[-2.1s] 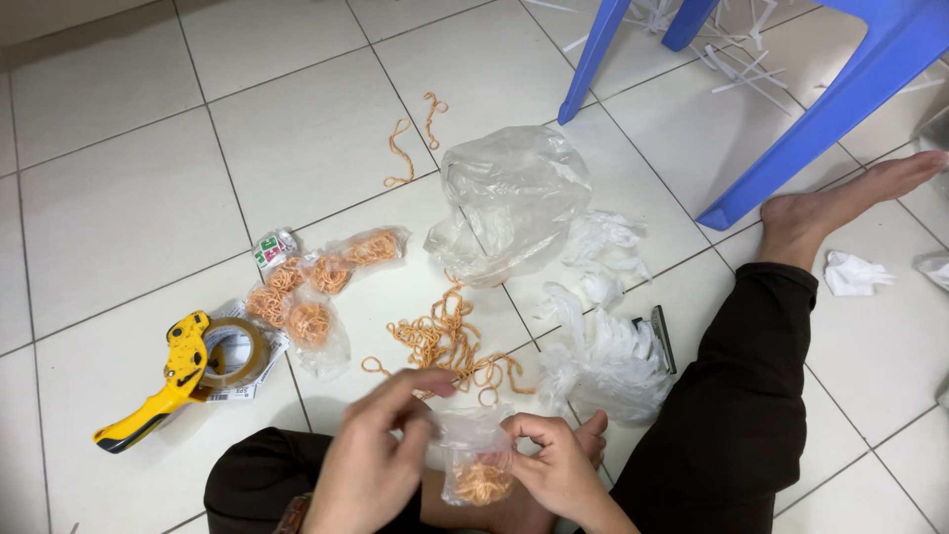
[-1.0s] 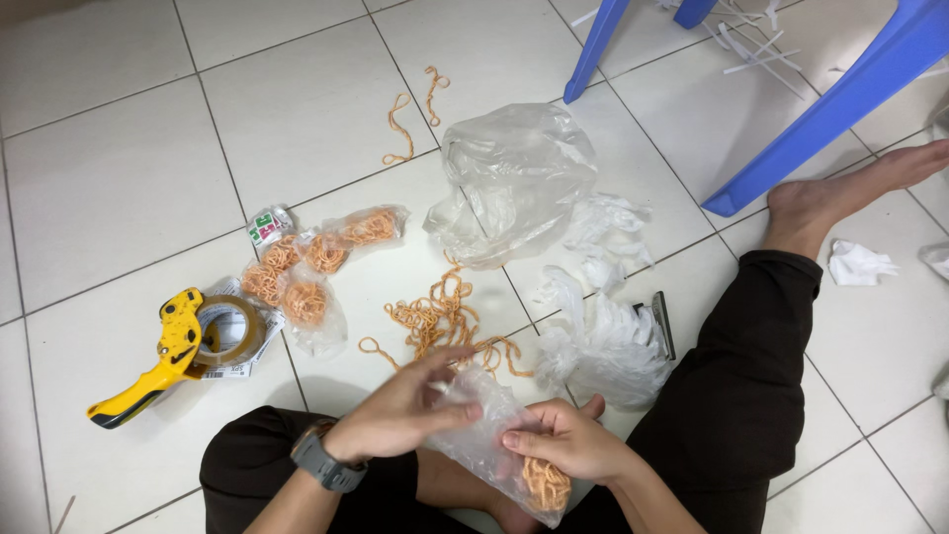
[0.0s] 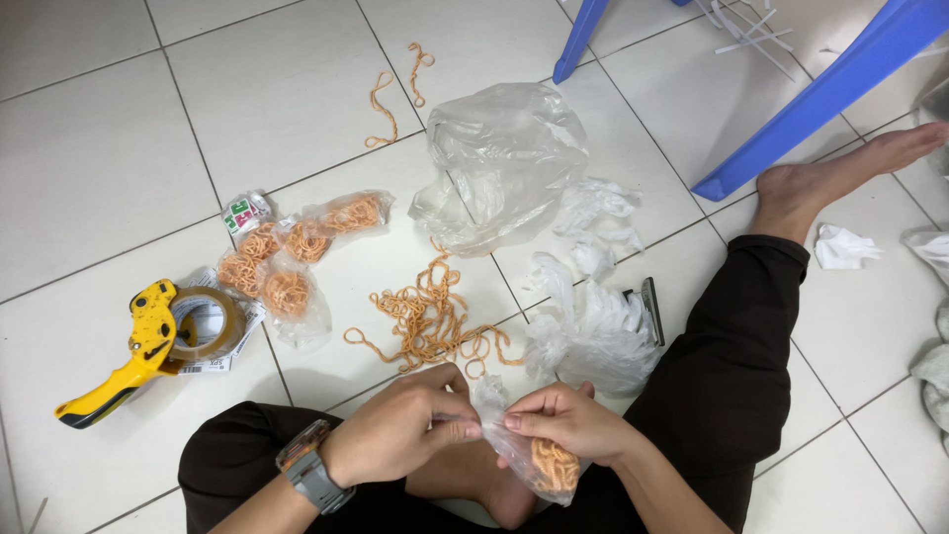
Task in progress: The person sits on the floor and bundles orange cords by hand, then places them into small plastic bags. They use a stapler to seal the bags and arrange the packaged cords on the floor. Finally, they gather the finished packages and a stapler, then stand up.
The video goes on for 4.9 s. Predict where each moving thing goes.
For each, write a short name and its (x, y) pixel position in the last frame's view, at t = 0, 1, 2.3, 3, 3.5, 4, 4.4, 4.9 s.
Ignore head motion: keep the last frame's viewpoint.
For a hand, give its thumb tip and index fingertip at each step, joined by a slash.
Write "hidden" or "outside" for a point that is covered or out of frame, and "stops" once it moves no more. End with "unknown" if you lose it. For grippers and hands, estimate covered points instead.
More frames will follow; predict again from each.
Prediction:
small clear bag of orange cord: (543, 458) (497, 455) (463, 445) (475, 489) (476, 494) (385, 346) (330, 251) (330, 251)
small clear bag of orange cord: (288, 295) (288, 295) (288, 295) (288, 295) (288, 295) (288, 295) (290, 293) (425, 387)
black and gray stapler: (649, 311) (649, 311) (660, 293) (532, 462) (528, 463) (639, 293) (652, 301) (646, 312)
left hand: (477, 433)/(484, 422) (490, 439)/(499, 413) (468, 420)/(468, 406) (503, 451)/(498, 444) (516, 501)/(506, 479) (406, 353)/(398, 314) (321, 324)/(300, 288) (380, 340)/(398, 327)
right hand: (511, 424)/(496, 435) (505, 429)/(507, 414) (635, 295)/(670, 276) (543, 462)/(508, 452) (532, 489)/(507, 464) (631, 300)/(644, 276) (630, 304)/(669, 275) (465, 409)/(455, 347)

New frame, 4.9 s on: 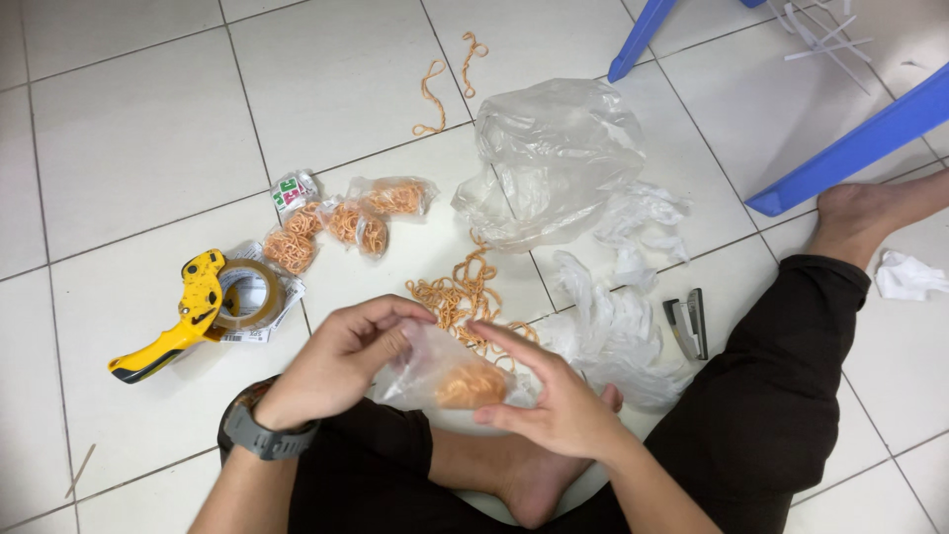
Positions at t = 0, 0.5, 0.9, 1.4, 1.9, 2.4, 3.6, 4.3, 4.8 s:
small clear bag of orange cord: (457, 380) (497, 420) (498, 419) (515, 464) (523, 473) (537, 491) (521, 482) (515, 493) (517, 483)
left hand: (414, 328)/(432, 317) (493, 423)/(483, 409) (478, 408)/(471, 392) (479, 423)/(472, 405) (481, 423)/(485, 402) (475, 448)/(506, 440) (510, 442)/(503, 425) (506, 454)/(513, 446) (503, 460)/(517, 437)
right hand: (492, 405)/(486, 342) (492, 401)/(483, 394) (503, 385)/(482, 383) (488, 422)/(479, 420) (503, 431)/(492, 435) (508, 458)/(499, 456) (515, 440)/(503, 425) (525, 445)/(521, 431) (528, 446)/(534, 430)

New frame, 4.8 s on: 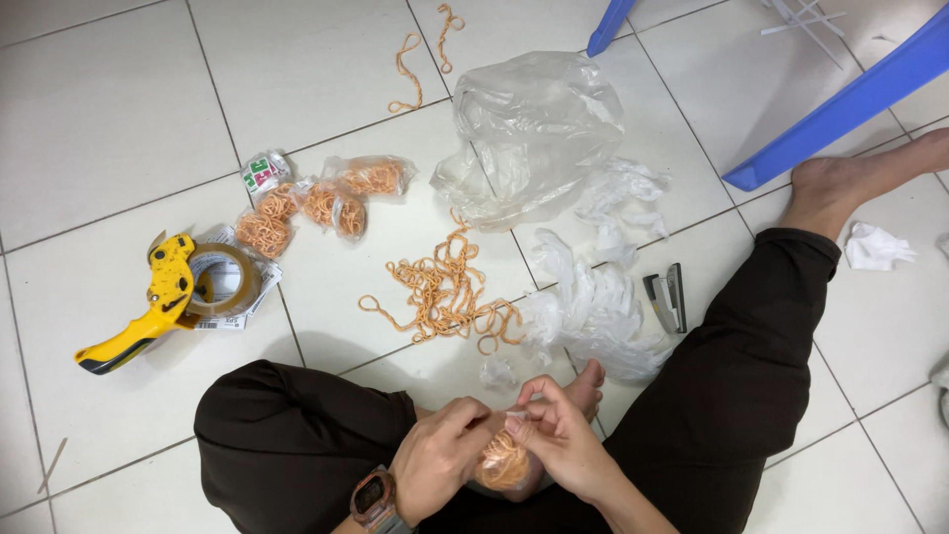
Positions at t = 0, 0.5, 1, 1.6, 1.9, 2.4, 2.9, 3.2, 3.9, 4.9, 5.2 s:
small clear bag of orange cord: (503, 458) (468, 414) (455, 414) (458, 423) (461, 435) (474, 452) (338, 321) (288, 295) stops
small clear bag of orange cord: (374, 177) (374, 177) (374, 177) (374, 177) (374, 177) (374, 177) (374, 177) (374, 179) (428, 263) (427, 320) (455, 372)
black and gray stapler: (667, 300) (667, 300) (686, 283) (529, 394) (533, 412) (532, 420) (621, 301) (675, 295) (661, 300) stops
left hand: (489, 437)/(502, 414) (465, 385)/(472, 376) (463, 381)/(474, 376) (484, 392)/(479, 385) (488, 404)/(481, 398) (512, 441)/(499, 428) (372, 298)/(355, 278) (370, 199)/(350, 149) (425, 239)/(434, 243) (436, 315)/(426, 314) (433, 330)/(432, 305)
right hand: (513, 423)/(519, 407) (613, 333)/(622, 313) (674, 289)/(705, 265) (570, 383)/(533, 392) (544, 409)/(524, 409) (536, 424)/(526, 423) (614, 319)/(620, 302) (647, 294)/(692, 288) (512, 314)/(509, 287) (452, 376)/(471, 302) (456, 351)/(453, 337)

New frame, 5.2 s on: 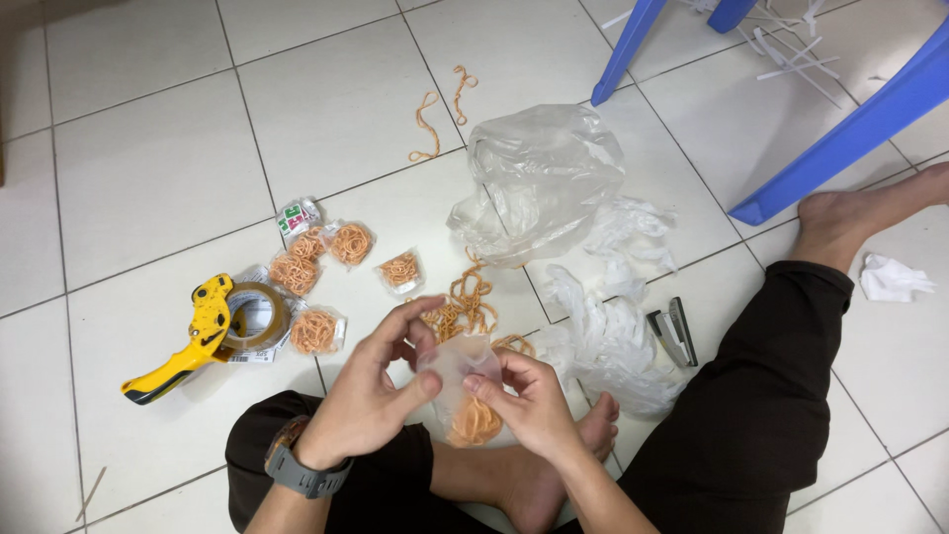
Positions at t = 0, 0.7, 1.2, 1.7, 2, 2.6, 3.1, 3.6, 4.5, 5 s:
small clear bag of orange cord: (469, 403) (490, 472) (508, 484) (526, 497) (540, 502) (546, 492) (507, 475) (509, 489) (511, 455) (476, 438)
left hand: (448, 362)/(447, 339) (479, 384)/(463, 383) (501, 412)/(488, 410) (482, 441)/(496, 430) (469, 452)/(501, 465) (499, 470)/(507, 459) (497, 456)/(518, 435) (505, 455)/(509, 448) (510, 440)/(511, 425) (482, 415)/(474, 403)
right hand: (471, 384)/(468, 370) (488, 426)/(478, 428) (492, 453)/(481, 441) (499, 458)/(488, 462) (523, 459)/(508, 447) (517, 457)/(505, 459) (525, 448)/(507, 429) (522, 451)/(516, 441) (518, 437)/(530, 420) (658, 329)/(692, 297)

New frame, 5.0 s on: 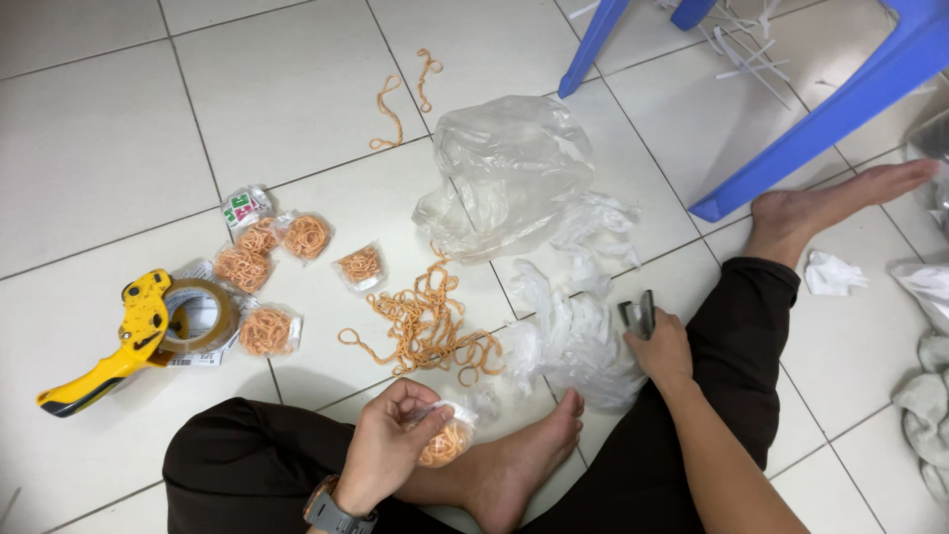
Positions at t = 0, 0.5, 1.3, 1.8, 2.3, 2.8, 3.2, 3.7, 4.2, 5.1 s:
small clear bag of orange cord: (442, 438) (460, 458) (461, 492) (263, 300) stops
black and gray stapler: (639, 316) (529, 441) (521, 456) (677, 290) (665, 296) stops
tangled bunch of orange cords: (424, 320) (424, 320) (424, 320) (424, 320) (457, 325) (434, 279) (507, 171) (465, 161) stops
large clear plastic bag: (507, 174) (507, 174) (507, 174) (507, 174) (507, 174) (544, 209) (519, 184) (614, 199) (621, 232) (592, 196)
looped orange cord: (387, 113) (387, 113) (387, 113) (387, 113) (387, 113) (387, 113) (387, 113) (387, 113) (382, 92) (524, 171)
looped orange cord: (424, 79) (424, 79) (424, 79) (424, 79) (424, 79) (424, 79) (424, 79) (424, 79) (424, 79) (628, 207)
left hand: (448, 412)/(439, 400) (481, 434)/(483, 427) (503, 490)/(495, 467) (357, 332)/(331, 288) (458, 374)/(467, 303) (434, 287)/(444, 265) (513, 209)/(500, 152) (465, 242)/(443, 197) (364, 88)/(361, 92) (590, 222)/(604, 220)
right hand: (619, 321)/(651, 290) (540, 447)/(513, 430) (527, 474)/(502, 447) (656, 293)/(684, 279) (486, 202)/(481, 157) (531, 199)/(525, 177) (626, 204)/(586, 193) (742, 188)/(719, 185) (727, 262)/(726, 243) (687, 243)/(674, 223)

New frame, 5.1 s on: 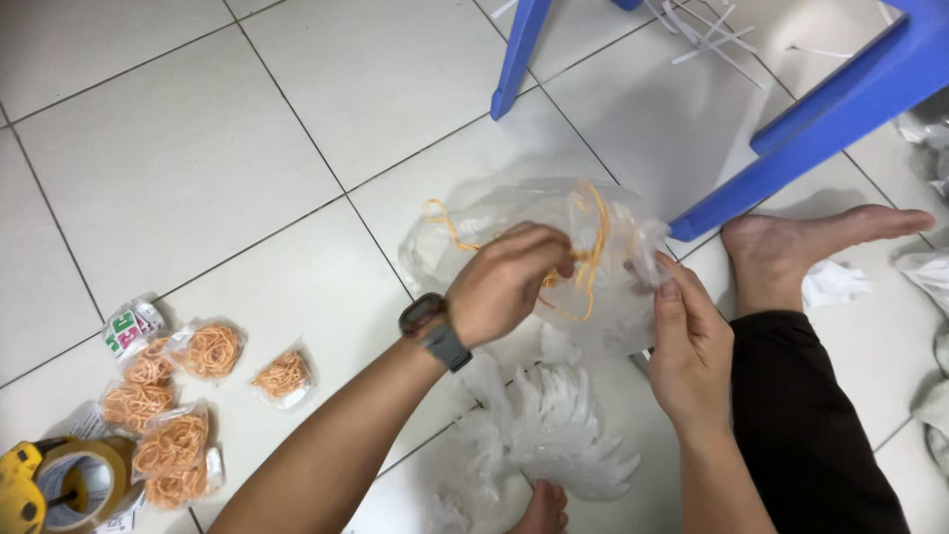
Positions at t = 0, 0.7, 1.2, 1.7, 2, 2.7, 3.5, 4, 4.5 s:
large clear plastic bag: (541, 260) (402, 242) (402, 242) (402, 242) (402, 242) (402, 242) (402, 242) (402, 242) (439, 227)
large bunch of white plastic scraps: (549, 423) (549, 423) (575, 444) (576, 446) (624, 438) (595, 424) (478, 453) (379, 408) (428, 202)
small bunch of white plastic scraps: (572, 269) (572, 269) (572, 269) (572, 269) (572, 269) (469, 400) hidden hidden hidden
left hand: (549, 269)/(565, 268) (475, 375)/(447, 321) (575, 457)/(576, 427) (573, 465)/(571, 404) (630, 432)/(639, 340) (485, 401)/(483, 390) (469, 406)/(467, 377) (397, 369)/(387, 337) (476, 210)/(395, 168)
right hand: (663, 286)/(646, 259) (610, 408)/(637, 375) (579, 416)/(574, 388) (580, 429)/(555, 410) (627, 414)/(599, 399) (584, 420)/(582, 401) (469, 435)/(465, 406) (404, 427)/(389, 311) (513, 278)/(507, 263)

